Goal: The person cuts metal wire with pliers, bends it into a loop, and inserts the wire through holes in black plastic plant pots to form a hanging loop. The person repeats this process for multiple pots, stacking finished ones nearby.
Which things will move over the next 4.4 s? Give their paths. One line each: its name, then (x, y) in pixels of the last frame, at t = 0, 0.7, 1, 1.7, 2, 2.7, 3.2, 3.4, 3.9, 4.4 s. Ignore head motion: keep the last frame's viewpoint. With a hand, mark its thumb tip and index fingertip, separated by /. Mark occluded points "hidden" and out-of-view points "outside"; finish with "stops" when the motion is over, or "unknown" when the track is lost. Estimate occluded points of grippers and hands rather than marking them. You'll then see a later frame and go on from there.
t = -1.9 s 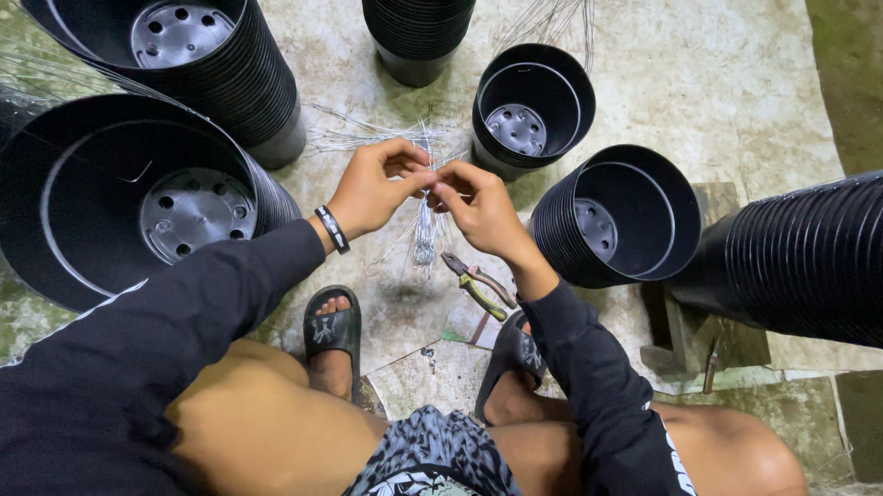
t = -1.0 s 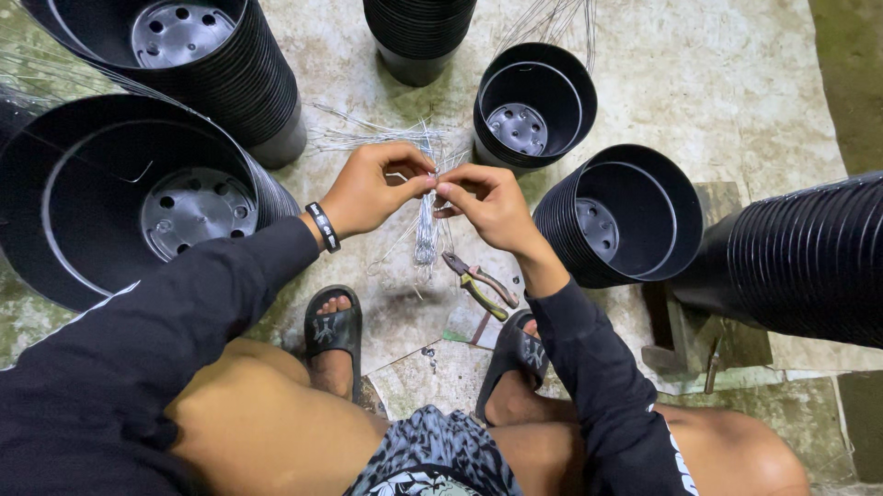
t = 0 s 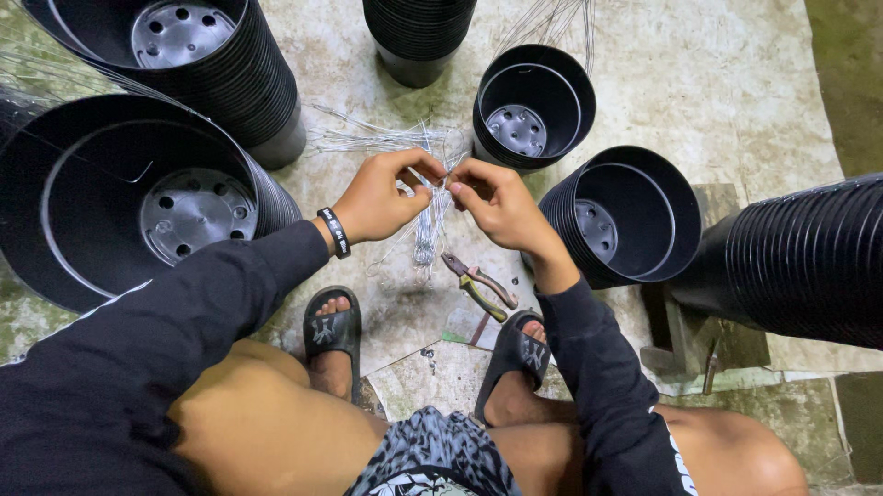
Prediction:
three-legged metal wire hanger: (441, 204) (450, 203) (455, 204) (459, 202) (460, 201) (462, 202) (455, 205) (453, 207) (458, 212) (457, 217)
left hand: (428, 190)/(440, 173) (446, 184)/(445, 174) (448, 186)/(450, 179) (451, 184)/(454, 178) (455, 189)/(455, 183) (453, 194)/(456, 192) (449, 193)/(445, 189) (449, 194)/(445, 191) (454, 210)/(454, 196) (452, 212)/(451, 198)
right hand: (449, 187)/(450, 190) (456, 179)/(458, 179) (459, 183)/(467, 190) (474, 185)/(466, 177) (471, 185)/(464, 173) (471, 199)/(465, 190) (460, 192)/(458, 191) (459, 194)/(459, 193) stops

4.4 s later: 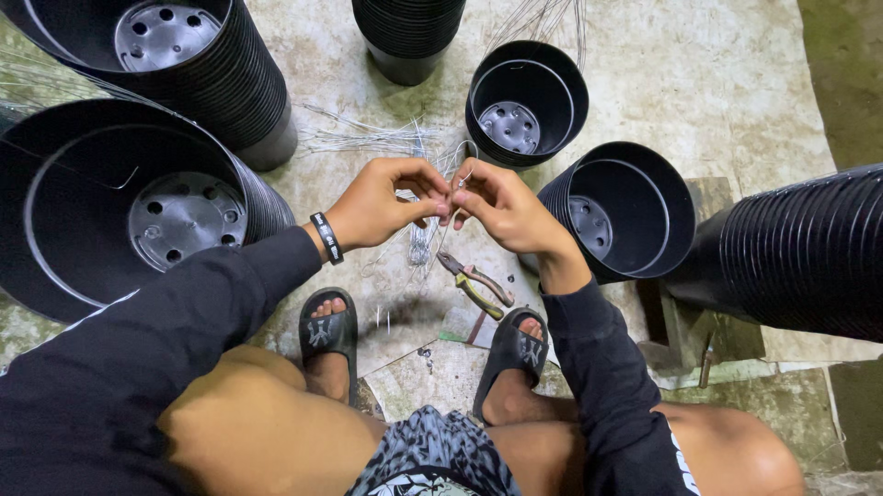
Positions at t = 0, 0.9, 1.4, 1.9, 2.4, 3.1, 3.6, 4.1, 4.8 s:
three-legged metal wire hanger: (450, 216) (446, 205) (455, 194) (431, 188) (400, 154) (365, 139) (361, 144) (347, 143) (383, 139)
left hand: (445, 211)/(444, 197) (441, 199)/(437, 182) (446, 188)/(437, 167) (433, 160)/(426, 158) (376, 112)/(379, 111) (337, 75)/(341, 77) (337, 76)/(341, 83) (328, 72)/(330, 85) (353, 85)/(361, 76)
right hand: (454, 199)/(453, 197) (448, 182)/(450, 185) (455, 169)/(458, 172) (460, 175)/(445, 157) (494, 192)/(480, 183) (506, 198)/(494, 208) (498, 229)/(493, 237) (456, 247)/(476, 242) (465, 227)/(471, 229)

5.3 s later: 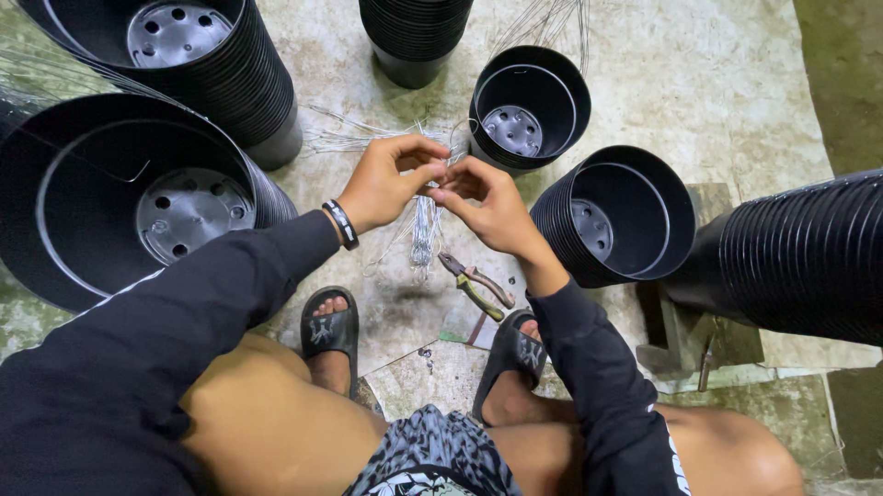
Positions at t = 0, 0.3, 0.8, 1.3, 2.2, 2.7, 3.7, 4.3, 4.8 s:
three-legged metal wire hanger: (444, 186) (450, 191) (450, 191) (492, 163) (525, 154) (533, 135) (548, 61) (726, 25) (765, 54)
left hand: (437, 168)/(443, 156) (442, 174)/(443, 168) (444, 174)/(447, 167) (437, 194)/(437, 199) (401, 206)/(378, 195) (402, 176)/(390, 187) (379, 112)/(381, 125) (550, 226)/(567, 182) (571, 251)/(574, 248)
right hand: (439, 196)/(443, 183) (439, 196)/(446, 196) (447, 192)/(450, 186) (533, 138)/(527, 147) (615, 116)/(602, 132) (625, 110)/(609, 114) (529, 192)/(522, 192) (695, 89)/(691, 97) (700, 138)/(693, 141)

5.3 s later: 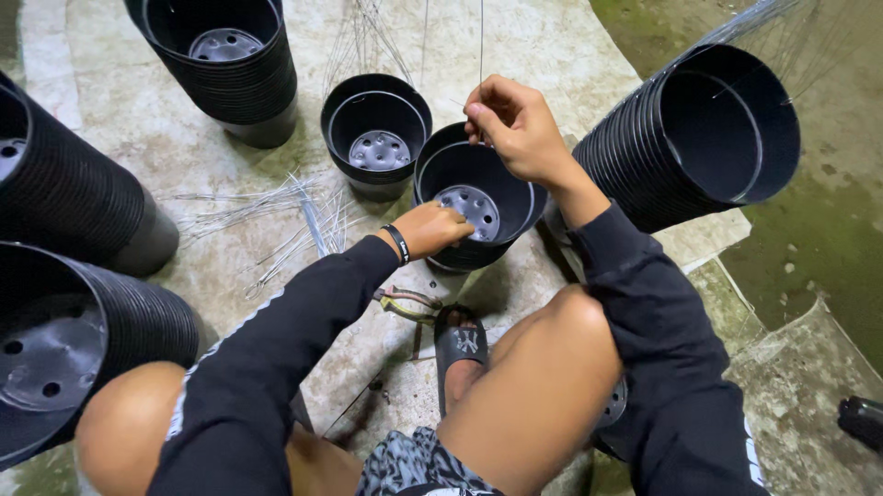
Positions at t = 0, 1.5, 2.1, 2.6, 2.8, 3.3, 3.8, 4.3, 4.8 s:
three-legged metal wire hanger: (481, 34) (367, 24) (346, 96) (290, 94) (288, 95) (280, 91) (274, 84) (204, 97) (243, 106)
black plastic plant pot: (479, 190) (319, 277) (321, 263) (324, 261) (323, 260) (321, 261) (321, 264) (316, 272) (318, 271)
left hand: (458, 240)/(471, 231) (209, 135)/(228, 125) (235, 193)/(244, 201) (246, 187)/(254, 198) stops
right hand: (469, 106)/(469, 112) (455, 176)/(451, 176) (468, 194)/(461, 189) (433, 191)/(425, 190) (433, 192)/(425, 192) (434, 198)/(426, 196) (424, 191)/(417, 197) (414, 205)/(406, 204) (411, 207)/(403, 205)

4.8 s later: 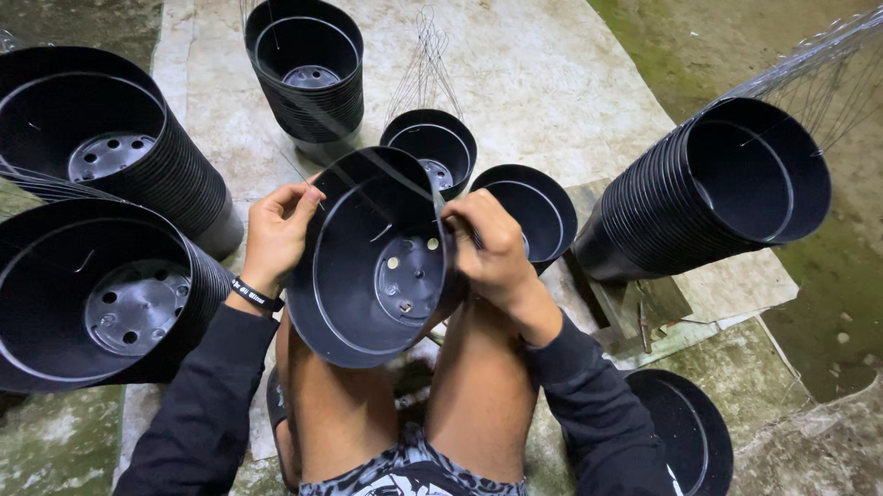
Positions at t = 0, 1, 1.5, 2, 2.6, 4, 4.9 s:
three-legged metal wire hanger: (331, 124) (465, 90) (463, 96) (454, 101) (428, 101) (362, 74) (363, 74)
black plastic plant pot: (373, 258) (390, 263) (389, 262) (390, 260) (386, 258) (388, 239) (390, 238)
left hand: (316, 192)/(322, 199) (329, 214)/(327, 215) (333, 207)/(331, 209) (330, 203)/(328, 206) (325, 208)/(321, 209) (339, 200)/(335, 189) (340, 194)/(335, 185)
right hand: (455, 215)/(449, 212) (479, 201)/(479, 197) (460, 220)/(480, 208) (455, 209)/(477, 216) (462, 200)/(484, 198) (460, 268)/(465, 247) (457, 269)/(461, 245)

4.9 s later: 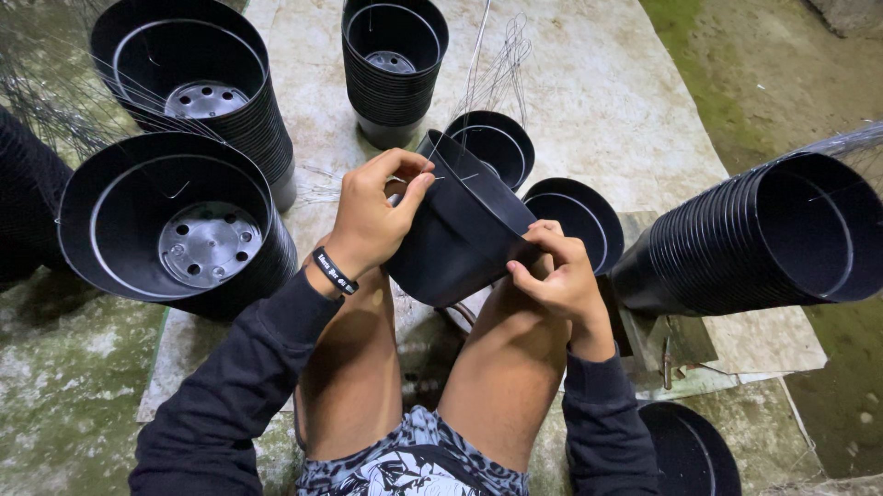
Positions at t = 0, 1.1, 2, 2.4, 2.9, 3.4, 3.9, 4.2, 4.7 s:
three-legged metal wire hanger: (472, 69) (447, 104) (439, 129) (441, 135) (448, 136) (446, 130) (463, 127) (425, 130) (447, 125)
black plastic plant pot: (459, 226) (457, 249) (444, 250) (445, 249) (447, 248) (448, 248) (450, 250) (450, 248) (443, 246)
left hand: (429, 175)/(425, 166) (424, 258)/(416, 231) (433, 297)/(425, 273) (429, 292)/(425, 277) (429, 281)/(418, 262) (431, 279)/(428, 273) (431, 275)/(427, 269) (430, 277)/(428, 271) (429, 283)/(430, 270)
right hand: (512, 269)/(521, 247) (517, 289)/(516, 274) (432, 19)/(398, 23) (441, 22)/(416, 29) (444, 19)/(419, 31) (456, 12)/(433, 23) (492, 12)/(474, 20) (460, 124)/(447, 118) (445, 247)/(440, 249)

